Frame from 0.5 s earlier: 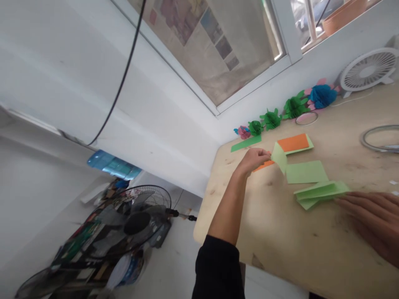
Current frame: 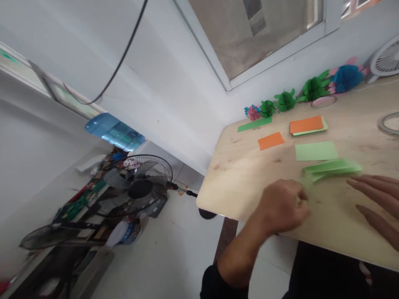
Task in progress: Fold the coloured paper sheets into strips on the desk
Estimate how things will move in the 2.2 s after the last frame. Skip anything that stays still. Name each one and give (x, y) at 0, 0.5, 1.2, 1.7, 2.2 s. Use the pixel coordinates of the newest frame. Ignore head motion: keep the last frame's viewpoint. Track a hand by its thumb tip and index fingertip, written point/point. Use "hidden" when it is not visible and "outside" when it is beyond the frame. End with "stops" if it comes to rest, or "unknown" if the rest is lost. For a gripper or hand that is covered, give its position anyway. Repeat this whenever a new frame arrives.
light green paper sheet: (305, 188) (366, 225) (363, 241) (348, 227) (349, 231)
left hand: (304, 204)/(307, 205) (374, 260)/(370, 234) (341, 250)/(337, 250) (326, 236)/(326, 240) (332, 233)/(329, 235)

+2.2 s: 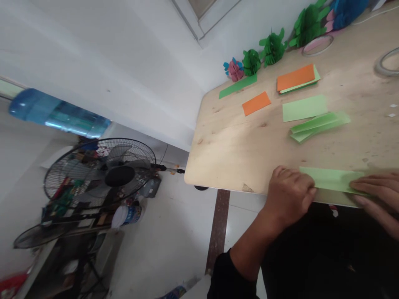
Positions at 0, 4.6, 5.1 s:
left hand: (316, 189)/(312, 190) (332, 206)/(329, 179) (329, 206)/(330, 179)

